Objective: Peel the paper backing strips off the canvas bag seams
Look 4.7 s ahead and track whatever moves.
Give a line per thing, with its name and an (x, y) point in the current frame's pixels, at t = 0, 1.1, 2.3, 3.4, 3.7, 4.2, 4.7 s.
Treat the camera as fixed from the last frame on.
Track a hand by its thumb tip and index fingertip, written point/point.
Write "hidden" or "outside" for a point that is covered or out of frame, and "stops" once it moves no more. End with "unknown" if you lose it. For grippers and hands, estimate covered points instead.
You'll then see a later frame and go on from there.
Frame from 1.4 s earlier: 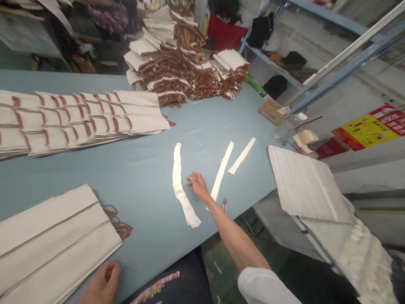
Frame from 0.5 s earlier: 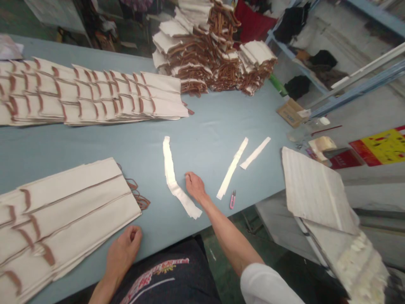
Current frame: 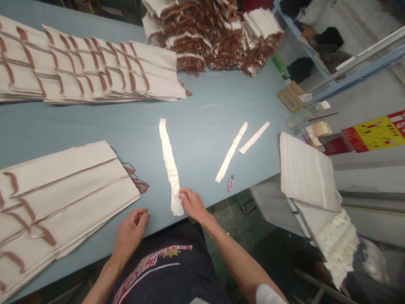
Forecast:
stack of white strips: (170, 166) (170, 169) (166, 171) (161, 174) (164, 174) (155, 178) (158, 187)
single white strip: hidden hidden (169, 210) (174, 203) stops
left hand: (150, 214)/(148, 212) (161, 212)/(160, 210) (161, 202)/(165, 201) (160, 208)/(166, 203) (161, 206)/(167, 203) (156, 209)/(167, 204) (155, 206)/(166, 204)
right hand: (177, 197)/(179, 192) (175, 216)/(176, 219) (172, 211)/(174, 218) (174, 207)/(175, 202) (174, 202)/(176, 200) (175, 205)/(176, 210) (175, 204)/(176, 209)

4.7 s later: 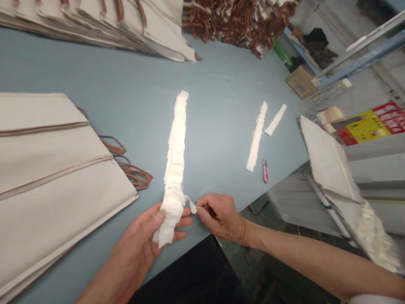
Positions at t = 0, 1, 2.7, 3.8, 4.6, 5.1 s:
stack of white strips: (176, 165) (172, 155) hidden (191, 190) stops
single white strip: (189, 202) (194, 170) (247, 70) hidden hidden hidden
left hand: (166, 211)/(181, 207) (182, 191)/(176, 187) unknown
right hand: (196, 207)/(196, 215) (201, 166)/(197, 159) (265, 52)/(258, 43) unknown

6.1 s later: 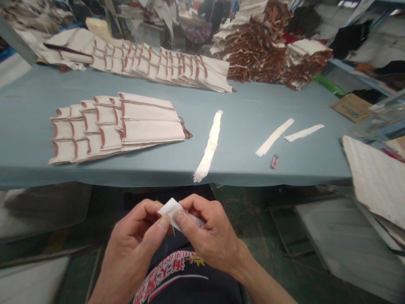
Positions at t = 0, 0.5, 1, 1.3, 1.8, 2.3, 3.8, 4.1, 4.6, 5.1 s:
single white strip: (173, 213) (158, 210) (165, 209) (165, 194) (147, 150) (140, 158) (114, 225) (171, 250) (197, 277) (162, 295)
cream canvas bag with brown trim: (147, 101) (147, 101) (147, 101) (147, 101) (147, 101) (148, 101) (91, 224) (156, 210) (174, 234) (154, 259)
left hand: (167, 214)/(163, 225) (160, 210)/(162, 218) (143, 193)/(168, 204) (148, 175)/(166, 190) (106, 106)/(106, 114) (133, 95)/(128, 93) (99, 113)/(115, 125) (109, 193)/(133, 184) (148, 221)/(150, 218) (136, 250)/(143, 260)
right hand: (172, 215)/(171, 223) (166, 218)/(155, 215) (165, 194)/(160, 201) (167, 177)/(158, 188) (149, 145)/(152, 157) (143, 157)/(142, 165) (117, 224)/(125, 233) (173, 221)/(173, 233) (197, 245)/(192, 254) (172, 283)/(169, 289)

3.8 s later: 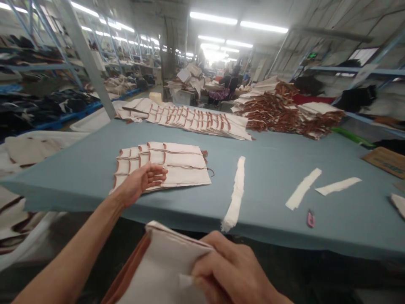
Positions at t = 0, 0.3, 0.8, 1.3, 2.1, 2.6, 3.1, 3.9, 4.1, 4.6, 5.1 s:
single white strip: (187, 281) outside outside outside (230, 303) (228, 293) (225, 288) outside outside outside outside
cream canvas bag with brown trim: (161, 274) (209, 266) (223, 298) outside outside outside outside outside outside outside outside
left hand: (160, 162)/(165, 170) (170, 241)/(182, 231) (203, 281)/(203, 278) outside outside outside outside outside outside (203, 296)/outside (208, 301)/outside
right hand: (191, 281)/(194, 294) (240, 290)/outside outside outside outside/(212, 298) outside/(217, 300) (215, 296)/(215, 295) (222, 292)/outside outside (255, 267)/(253, 285) outside

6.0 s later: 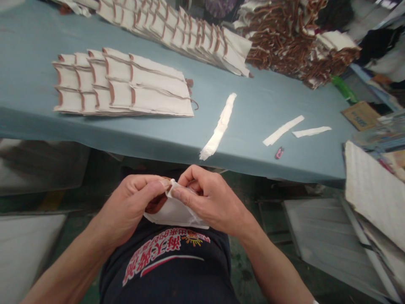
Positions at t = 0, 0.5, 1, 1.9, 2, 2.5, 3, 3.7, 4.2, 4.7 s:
single white strip: (180, 203) (181, 202) (181, 210) (174, 205) (173, 209) (174, 222) (168, 250) (157, 251) (171, 264) (164, 266)
cream canvas bag with brown trim: (172, 212) (177, 212) (169, 208) (160, 199) (159, 202) (158, 208) (163, 206) (176, 219) stops
left hand: (174, 185)/(162, 204) (168, 181)/(155, 208) (165, 198)/(173, 201) (161, 196)/(169, 202) (154, 195)/(161, 202) (152, 197)/(164, 206) (141, 203)/(146, 213) (143, 210)/(166, 208) (153, 216)/(139, 236) (168, 220)/(150, 234)
right hand: (168, 190)/(181, 195) (163, 192)/(181, 192) (158, 196)/(179, 197) (168, 184)/(173, 195) (165, 192)/(174, 201) (181, 214)/(189, 198) (156, 210)/(179, 207) (161, 212)/(169, 212) (178, 222)/(177, 228) (170, 223)/(175, 227)

